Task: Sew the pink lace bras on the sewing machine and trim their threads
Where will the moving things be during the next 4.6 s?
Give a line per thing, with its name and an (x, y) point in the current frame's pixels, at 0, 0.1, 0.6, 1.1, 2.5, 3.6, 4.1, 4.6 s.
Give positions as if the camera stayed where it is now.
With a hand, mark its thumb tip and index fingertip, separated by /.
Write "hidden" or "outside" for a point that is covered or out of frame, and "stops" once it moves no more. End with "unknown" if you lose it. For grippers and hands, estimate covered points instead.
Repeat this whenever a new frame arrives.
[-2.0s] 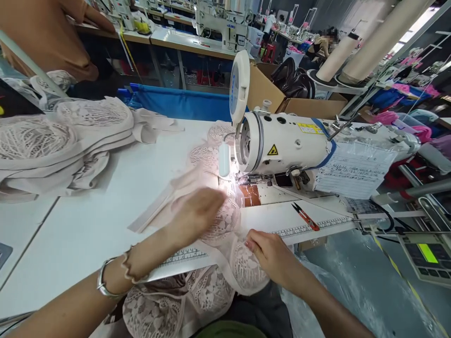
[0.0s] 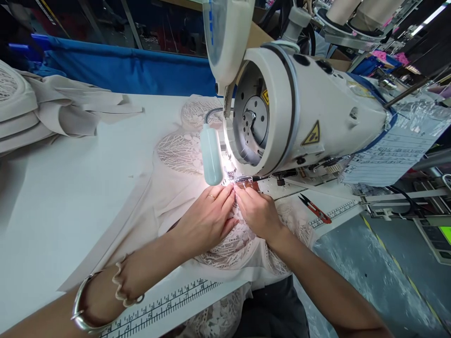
pink lace bra: (236, 242) (236, 242) (237, 242) (240, 238) (236, 237) (240, 216) (240, 214) (241, 210)
left hand: (238, 217)/(237, 194) (237, 216)/(236, 193) (236, 214)/(234, 190) (233, 211)/(233, 187) (230, 212)/(231, 209) (231, 212)/(234, 199) (229, 207)/(232, 195) (231, 209)/(232, 197)
right hand: (239, 194)/(232, 186) (239, 194)/(233, 186) (240, 193)/(232, 184) (241, 191)/(236, 189) (248, 218)/(253, 228) (248, 193)/(236, 192) (246, 191)/(236, 189) (260, 197)/(239, 194)

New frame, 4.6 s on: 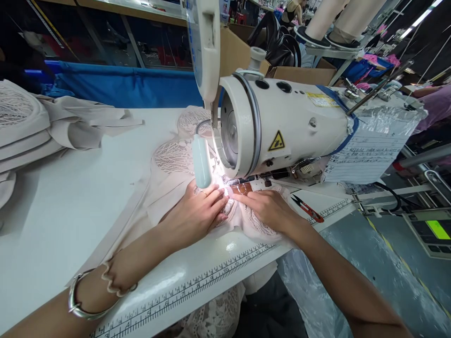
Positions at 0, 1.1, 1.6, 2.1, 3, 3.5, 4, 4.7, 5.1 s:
pink lace bra: (231, 210) (228, 201) stops
pink lace bra: (178, 148) (178, 148) (119, 141) (46, 131) hidden hidden hidden hidden hidden
red thread snips: (307, 208) (307, 208) (304, 213) (232, 239) (161, 209) (177, 248) (255, 310) (320, 329) (304, 308)

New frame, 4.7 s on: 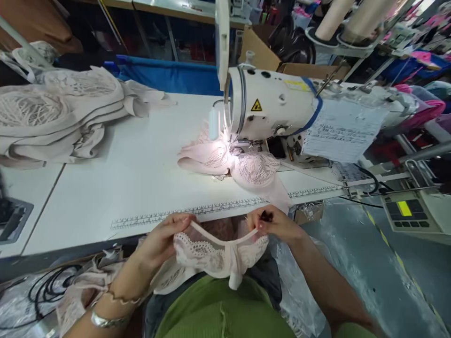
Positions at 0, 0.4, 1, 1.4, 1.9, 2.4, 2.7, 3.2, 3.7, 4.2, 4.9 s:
pink lace bra: (220, 255) (220, 271) (216, 273) (258, 269) (239, 238) (228, 242) (228, 242) (236, 246) (254, 247) (258, 243) (260, 242)
red thread snips: (266, 219) (261, 215) (253, 234) (286, 243) (255, 243) (290, 231) (284, 227) (295, 230) (276, 239) (285, 225) (284, 223)
left hand: (193, 223)/(194, 233) (193, 221)/(193, 230) (208, 215)/(200, 230) (237, 243)/(241, 238) (230, 234)/(226, 239) (207, 230)/(201, 233) (205, 226)/(202, 229) (218, 237)/(215, 232) (247, 237)/(241, 252) (246, 237)/(242, 251) (243, 234)/(235, 249)
right hand: (255, 227)/(264, 234) (256, 216)/(263, 227) (249, 252)/(240, 247) (265, 250)/(270, 261) (259, 232)/(248, 237) (270, 229)/(274, 235) (266, 219)/(269, 221) (270, 237)/(278, 241) (252, 246)/(259, 233) (262, 224)/(271, 228) (260, 226)/(270, 226)

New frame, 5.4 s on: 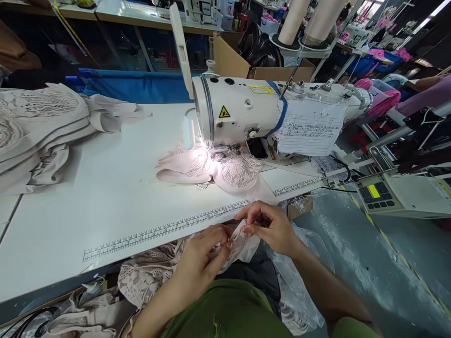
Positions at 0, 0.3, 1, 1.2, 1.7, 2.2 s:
red thread snips: (262, 223) (258, 232) (258, 230) (264, 222) stops
left hand: (227, 241)/(223, 258) (227, 242)/(225, 257) (226, 241)/(223, 256) (227, 240)/(224, 256) (226, 240)/(224, 256) (239, 230)/(239, 240)
right hand: (241, 229)/(252, 226) (239, 245)/(244, 236) (241, 245)/(243, 238) (245, 230)/(248, 232) (242, 224)/(256, 226) (245, 220)/(249, 224)

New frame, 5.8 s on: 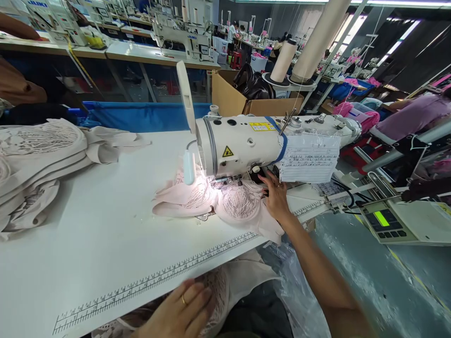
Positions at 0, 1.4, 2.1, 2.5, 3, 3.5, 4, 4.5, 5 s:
pink lace bra: (217, 201) (212, 201) (214, 203) (214, 207) (213, 209) (202, 211) (202, 212) (190, 211) (187, 207)
red thread snips: (266, 191) hidden (235, 190) (233, 201) (231, 204) (229, 205) stops
left hand: (199, 296)/(216, 287) (196, 204)/(211, 198) (202, 198)/(209, 196) (211, 208)/(213, 196) (200, 203)/(212, 194) (197, 193)/(209, 191) (205, 199)/(214, 200) unknown

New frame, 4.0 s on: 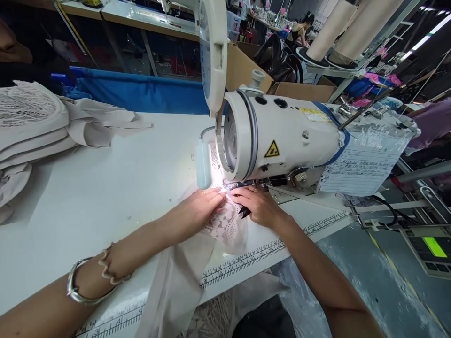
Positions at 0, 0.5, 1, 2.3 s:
pink lace bra: (215, 221) (201, 217) (199, 214) (193, 193)
right hand: (242, 199)/(230, 201) (239, 201)/(229, 207) (241, 200)/(227, 203) (237, 204)/(235, 211)

